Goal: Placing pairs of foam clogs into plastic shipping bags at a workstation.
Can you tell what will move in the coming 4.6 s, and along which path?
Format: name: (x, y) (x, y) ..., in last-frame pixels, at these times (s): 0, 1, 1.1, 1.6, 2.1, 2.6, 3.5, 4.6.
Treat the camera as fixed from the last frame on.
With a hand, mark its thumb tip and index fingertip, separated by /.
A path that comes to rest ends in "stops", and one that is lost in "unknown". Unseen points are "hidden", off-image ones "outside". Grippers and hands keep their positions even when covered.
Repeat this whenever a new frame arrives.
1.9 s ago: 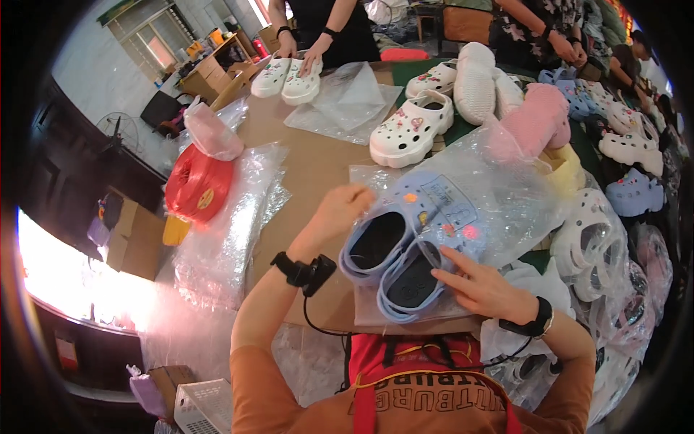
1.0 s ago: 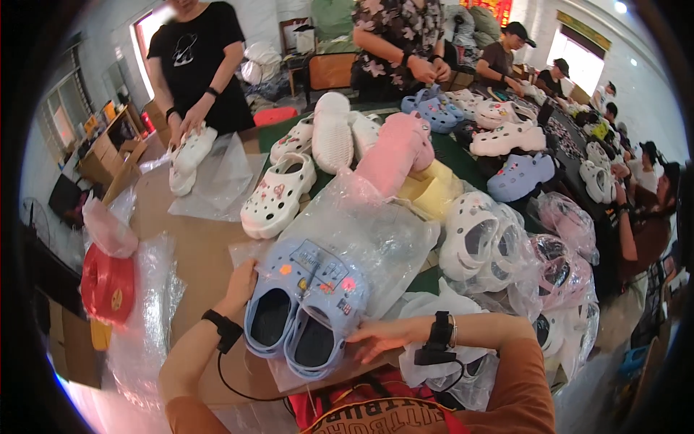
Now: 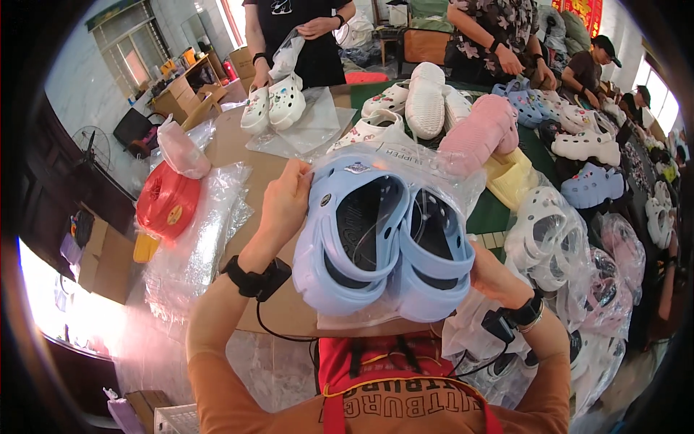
pair of light blue clogs with charms: (382, 237) (408, 164) (407, 170) (414, 187) (407, 203) (412, 191) (410, 181) (376, 262)
clear plastic slipper bag: (401, 179) (405, 215) (404, 219) (415, 226) (413, 229) (416, 204) (399, 166) (361, 279)
left hand: (307, 174)/(307, 173) (325, 169)/(331, 170) (330, 164)/(336, 166) (344, 186)/(346, 192) (329, 207)/(333, 199) (332, 172)/(338, 169) (275, 119)/(289, 110) (319, 299)/(318, 269)
right hand: (458, 238)/(437, 251) (486, 160)/(478, 175) (485, 163)/(473, 175) (484, 170)/(480, 179) (477, 198)/(469, 184) (487, 174)/(480, 167) (506, 137)/(496, 123) (387, 382)/(386, 375)

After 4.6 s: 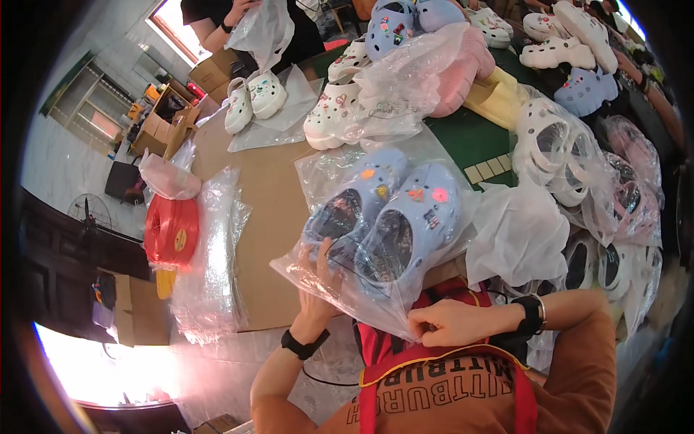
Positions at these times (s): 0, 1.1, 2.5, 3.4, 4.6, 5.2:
pair of light blue clogs with charms: (382, 217) (385, 220) (388, 197) (390, 196) (381, 195) (392, 195)
clear plastic slipper bag: (371, 239) (375, 229) (384, 209) (391, 210) (378, 208) (397, 207)
left hand: (337, 272)/(326, 242) (362, 276)/(356, 255) (395, 210)/(389, 184) (384, 222)/(368, 185) (368, 287)/(379, 253) (326, 237)/(318, 211)
right hand: (425, 343)/(423, 335) (470, 200)/(473, 199) (452, 159)/(439, 155) (424, 145)/(420, 130) (434, 311)/(415, 301) (423, 253)/(440, 245)

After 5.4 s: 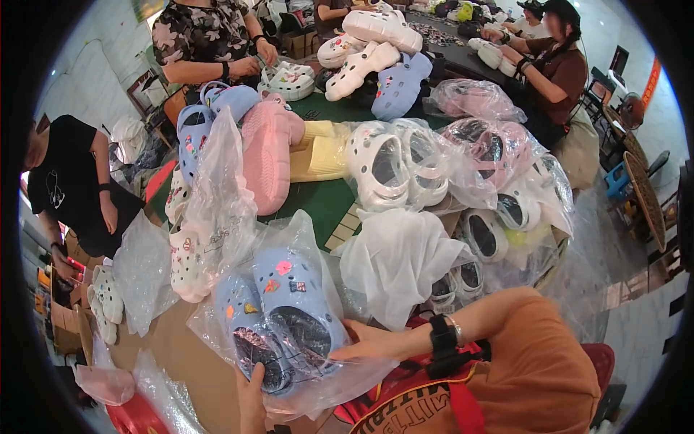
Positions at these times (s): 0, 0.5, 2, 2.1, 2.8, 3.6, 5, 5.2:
pair of light blue clogs with charms: (276, 317) (271, 317) (464, 109) (471, 101) (457, 92) stops
clear plastic slipper bag: (287, 323) (278, 329) (451, 139) (458, 130) (459, 97) (455, 91) stops
translucent white plastic slipper bag: (397, 264) (397, 264) (397, 264) (397, 264) (397, 264) (393, 262) (248, 340) (253, 329)
left hand: (258, 367)/(242, 350) (249, 376)/(234, 357) (490, 194)/(410, 86) (486, 189)/(414, 87) (375, 319)/(369, 293) (388, 292)/(369, 264) (227, 386)/(179, 374) (152, 327)/(138, 314)
right hand: (326, 354)/(335, 326) (317, 327)/(319, 329) (535, 164)/(498, 150) (544, 153)/(507, 137) (469, 94)/(478, 92) (420, 277)/(414, 251) (342, 287)/(319, 266) (368, 246)/(362, 246)

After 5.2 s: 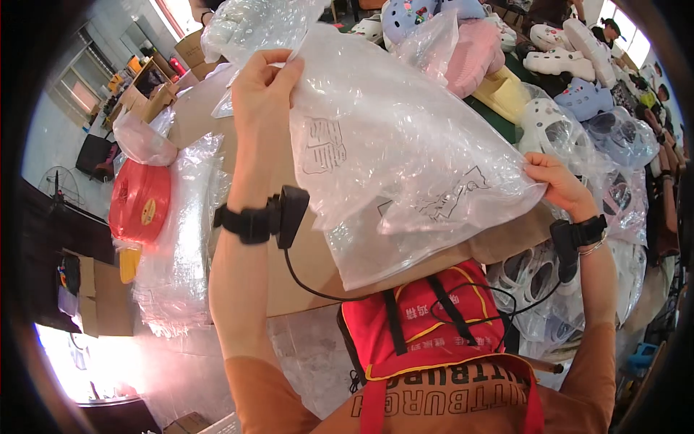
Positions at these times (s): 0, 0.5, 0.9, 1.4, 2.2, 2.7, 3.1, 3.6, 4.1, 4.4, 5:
translucent white plastic slipper bag: (396, 146) (409, 156) (390, 154) (398, 167) (393, 203) (386, 203) (383, 215) (380, 225) (373, 204) hidden hidden
clear plastic slipper bag: (428, 46) (428, 46) (428, 46) (428, 46) (428, 46) (428, 46) (359, 103) (379, 85) (393, 33) (369, 173) (376, 175)
left hand: (302, 67)/(291, 56) (337, 169)/(316, 145) (329, 165)/(320, 144) (308, 148)/(299, 126) (379, 275)/(403, 250) (367, 314)/(383, 288) (400, 199)/(400, 157) (411, 230)/(410, 190) (416, 173)/(408, 142) (354, 178)/(346, 146) (288, 152)/(282, 126)
right hand: (522, 170)/(515, 169) (495, 210)/(496, 177) (475, 228)/(468, 205) (494, 214)/(494, 208) (392, 196)/(376, 165) (415, 177)/(400, 152) (410, 132)/(411, 123) (402, 67)/(400, 66) outside (426, 241)/(423, 240) (457, 240)/(450, 233)

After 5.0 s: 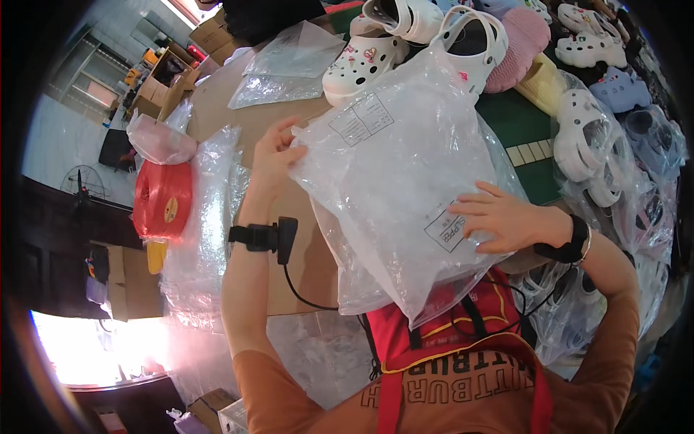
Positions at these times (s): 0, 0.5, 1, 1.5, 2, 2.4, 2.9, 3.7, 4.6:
clear plastic slipper bag: (399, 179) (411, 186) (415, 196) (419, 190) (410, 193) (401, 202) (406, 197) (402, 193) (408, 184)
pair of white clogs with charms: (447, 35) (447, 35) (447, 35) (447, 35) (447, 35) (447, 35) (447, 35) (433, 39) outside
left hand: (307, 149)/(300, 121) (310, 154)/(309, 142) (397, 202)/(383, 157) (386, 195)/(372, 154) (370, 197)/(375, 154) (443, 157)/(438, 115) (416, 260)/(422, 210) (369, 272)/(365, 231) (377, 262)/(376, 220)
right hand: (483, 248)/(476, 239) (499, 253)/(493, 202) (511, 226)/(511, 215) (520, 232)/(517, 220) (484, 271)/(482, 247) (456, 283)/(435, 243) (453, 281)/(434, 235) (464, 14)/outside outside

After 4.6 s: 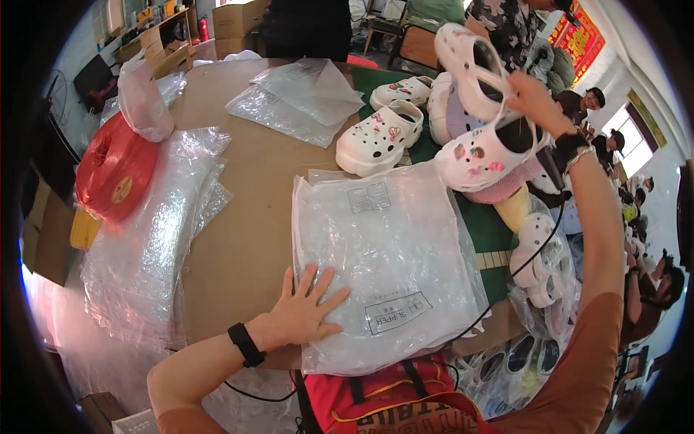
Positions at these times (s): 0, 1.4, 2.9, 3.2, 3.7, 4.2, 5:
clear plastic slipper bag: (385, 266) (424, 265) (415, 275) (422, 272) (440, 262) (454, 258) (489, 241)
pair of white clogs with charms: (485, 114) (309, 238) (267, 251) (269, 247) (247, 251) (345, 317) (345, 317)
left hand: (338, 331)/(345, 292) (243, 252)/(239, 216) (247, 272)/(238, 245) (245, 263)/(237, 248) (232, 277)/(219, 261) (289, 287)/(310, 230) (378, 275)/(434, 250)
right hand: (509, 100)/(510, 86) (373, 288)/(355, 248) (486, 275)/(491, 273) (504, 271)/(505, 266) (518, 258)/(513, 254) (522, 234)/(515, 226) (528, 275)/(521, 273)

